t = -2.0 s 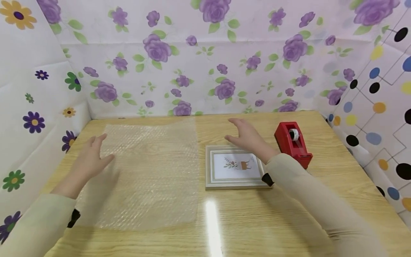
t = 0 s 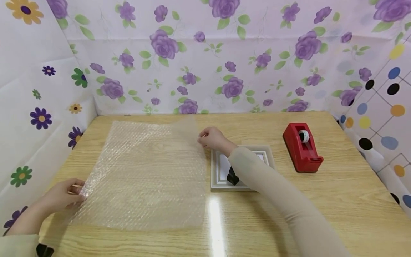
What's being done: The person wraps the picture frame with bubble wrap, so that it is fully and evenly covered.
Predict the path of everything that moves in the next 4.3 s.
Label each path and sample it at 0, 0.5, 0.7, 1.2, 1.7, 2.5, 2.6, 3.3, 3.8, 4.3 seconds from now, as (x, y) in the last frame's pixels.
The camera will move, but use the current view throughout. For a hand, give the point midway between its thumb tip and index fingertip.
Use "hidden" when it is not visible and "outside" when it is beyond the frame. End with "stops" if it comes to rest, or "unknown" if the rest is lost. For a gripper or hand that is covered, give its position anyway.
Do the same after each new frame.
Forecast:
clear bubble wrap sheet: (150, 171) (153, 172) (156, 173) (160, 173) stops
left hand: (86, 188) (89, 182) (89, 179) (97, 166) (108, 156) (90, 166) (89, 170) (92, 166) stops
right hand: (196, 139) (203, 143) (206, 146) (213, 153) (222, 150) (228, 152) (229, 153) (237, 162) (267, 159) (269, 167)

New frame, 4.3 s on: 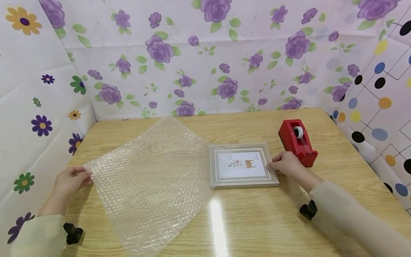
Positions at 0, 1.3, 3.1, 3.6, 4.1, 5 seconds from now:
clear bubble wrap sheet: (160, 176) (160, 176) (162, 177) (172, 176) (186, 175) (212, 173)
picture frame with deer print: (243, 164) (244, 163) hidden hidden (261, 140) (229, 147)
left hand: (90, 171) (91, 172) (93, 172) (102, 170) (118, 170) (143, 170)

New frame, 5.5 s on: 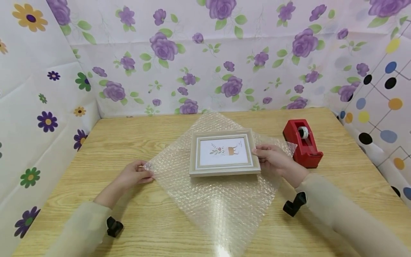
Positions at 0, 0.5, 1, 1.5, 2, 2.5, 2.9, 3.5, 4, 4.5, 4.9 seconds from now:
picture frame with deer print: (223, 153) (221, 157) (220, 158) stops
left hand: (152, 169) (152, 169) (152, 169) (152, 170) (152, 169) (149, 163) (160, 164) (179, 191) (183, 194) (185, 194) (185, 188)
right hand: (248, 149) (243, 152) (243, 155) (243, 158) (244, 161) (246, 157) (243, 164) (250, 199) (250, 201) (250, 199) (249, 191)

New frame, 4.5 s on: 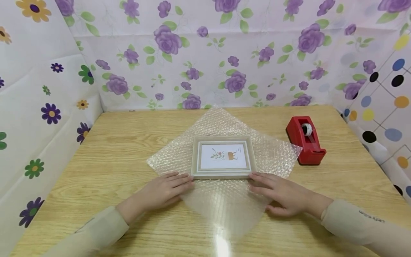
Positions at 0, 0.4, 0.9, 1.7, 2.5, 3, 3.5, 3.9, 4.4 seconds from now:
clear bubble wrap sheet: (222, 167) (222, 160) (222, 152) stops
left hand: (188, 189) (188, 183) (185, 175) (185, 161) (189, 164) (191, 163) (207, 172) (211, 174) (216, 170)
right hand: (252, 195) (251, 187) (253, 172) (251, 165) (251, 162) (244, 156) (242, 164) (242, 167) (240, 161)

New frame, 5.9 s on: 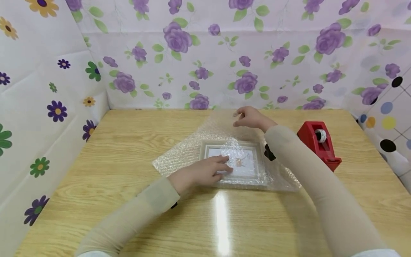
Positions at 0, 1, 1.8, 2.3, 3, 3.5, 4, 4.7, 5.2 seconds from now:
clear bubble wrap sheet: (228, 155) (228, 160) (229, 163) stops
left hand: (225, 172) (226, 172) (221, 174) (216, 176) (221, 173) (221, 175) (219, 175) (171, 151) (159, 156)
right hand: (231, 121) (234, 138) (234, 150) (234, 152) (234, 156) (230, 172) (226, 179) stops

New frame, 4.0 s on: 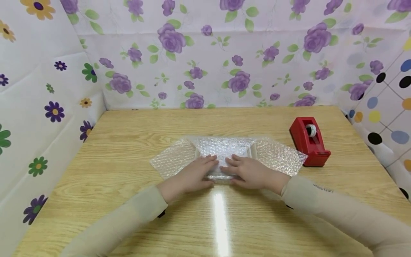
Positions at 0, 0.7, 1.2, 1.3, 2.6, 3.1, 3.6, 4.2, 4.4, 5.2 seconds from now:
left hand: (214, 171) (167, 149) (155, 154) (154, 154) (183, 171) (186, 168) (183, 157) (187, 164) (186, 162) (196, 164)

